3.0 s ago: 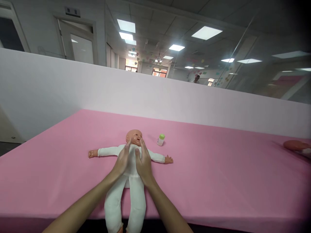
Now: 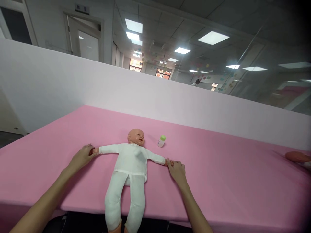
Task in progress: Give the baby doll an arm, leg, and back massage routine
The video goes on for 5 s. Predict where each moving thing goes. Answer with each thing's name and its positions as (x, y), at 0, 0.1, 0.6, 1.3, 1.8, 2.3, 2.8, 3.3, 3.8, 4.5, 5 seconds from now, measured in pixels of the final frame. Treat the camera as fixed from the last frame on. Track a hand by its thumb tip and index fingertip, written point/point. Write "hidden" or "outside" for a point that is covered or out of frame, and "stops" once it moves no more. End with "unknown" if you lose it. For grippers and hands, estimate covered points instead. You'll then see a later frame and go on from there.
left hand: (99, 151)/(95, 153) (99, 152)/(96, 154) (111, 133)/(109, 132) (122, 130)/(121, 131) (109, 174)/(110, 175) (127, 129)/(125, 131) (122, 130)/(121, 131) (109, 176)/(111, 174) (123, 127)/(123, 129) (117, 133)/(118, 132) (112, 169)/(115, 168)
right hand: (167, 159)/(169, 164) (166, 159)/(169, 164) (162, 141)/(163, 140) (149, 135)/(149, 137) (153, 175)/(147, 180) (148, 132)/(147, 136) (149, 135)/(148, 138) (152, 177)/(149, 177) (150, 132)/(149, 135) (152, 141)/(149, 139) (152, 174)/(148, 170)

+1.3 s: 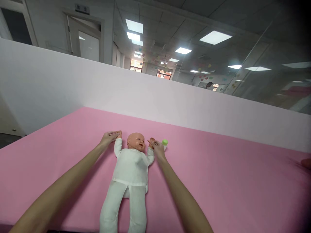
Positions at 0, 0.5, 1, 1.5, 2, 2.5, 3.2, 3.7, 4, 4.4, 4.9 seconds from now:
left hand: (121, 134)/(120, 134) (105, 186)/(107, 186) (126, 132)/(124, 134) (121, 134)/(120, 134) (105, 187)/(108, 184) (122, 131)/(122, 133) (116, 138)/(117, 136) (109, 179)/(113, 177) (124, 132)/(123, 135) (127, 139)/(122, 141) (102, 180)/(105, 177)
right hand: (150, 139)/(150, 141) (154, 185)/(148, 191) (149, 136)/(148, 140) (150, 139)/(149, 142) (153, 187)/(150, 187) (152, 136)/(150, 139) (153, 147)/(150, 144) (153, 185)/(148, 180) (152, 138)/(150, 141) (146, 141)/(148, 149) (153, 185)/(149, 179)

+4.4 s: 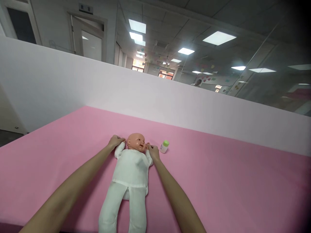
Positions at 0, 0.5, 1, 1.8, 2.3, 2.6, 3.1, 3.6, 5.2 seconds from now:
left hand: (127, 140)/(123, 142) (102, 181)/(104, 178) (116, 153)/(118, 150) (119, 136)/(119, 138) (107, 187)/(111, 182) (109, 165)/(112, 159) (95, 152)/(91, 157) (139, 150)/(139, 148) unknown
right hand: (147, 142)/(148, 150) (153, 188)/(149, 182) (155, 155)/(152, 152) (151, 146)/(150, 146) (154, 194)/(151, 187) (159, 171)/(159, 163) (170, 163)/(172, 170) (172, 153)/(172, 150) (126, 160)/(134, 140)

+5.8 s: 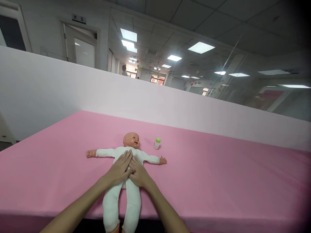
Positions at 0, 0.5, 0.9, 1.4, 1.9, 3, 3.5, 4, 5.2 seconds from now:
left hand: (135, 168)/(134, 153) (125, 161)/(121, 150) (127, 182)/(128, 163) (133, 158)/(129, 148) (123, 176)/(120, 161) (109, 189)/(112, 182) unknown
right hand: (128, 171)/(123, 156) (136, 163)/(139, 153) (128, 178)/(129, 162) (130, 159)/(131, 149) (136, 172)/(139, 159) (155, 159)/(155, 155) (160, 158)/(165, 159) (159, 148)/(158, 150) (159, 145)/(160, 147)

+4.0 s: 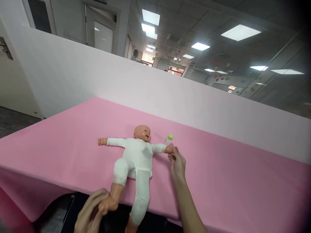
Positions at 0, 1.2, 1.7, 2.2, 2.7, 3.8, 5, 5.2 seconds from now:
left hand: (105, 198)/(108, 191) (89, 196)/(95, 193) (129, 159)/(132, 158) (87, 199)/(94, 194) (111, 168)/(115, 165) (99, 185)/(104, 180) (94, 197)/(99, 198) (104, 179)/(109, 176)
right hand: (173, 147)/(171, 149) (172, 143)/(172, 145) (149, 140)/(151, 147) (170, 148)/(173, 153) (157, 139)/(157, 142) (166, 142)/(166, 144) (170, 145)/(171, 147) (162, 140)/(163, 142)

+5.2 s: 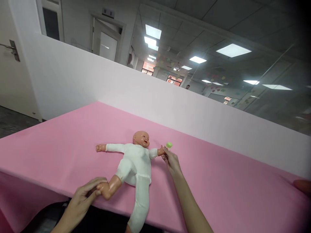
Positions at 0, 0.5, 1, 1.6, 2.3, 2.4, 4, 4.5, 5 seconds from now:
left hand: (103, 186)/(107, 183) (116, 175)/(119, 171) (87, 211)/(91, 206) (123, 167)/(126, 165) (85, 204)/(91, 199) (93, 196)/(98, 191) (96, 181)/(96, 182) (106, 151)/(103, 151) (120, 140)/(117, 137)
right hand: (162, 148)/(162, 150) (158, 148)/(159, 152) (168, 156)/(171, 159) (152, 148)/(154, 154) (168, 153)/(169, 155) (165, 150)/(166, 152) unknown

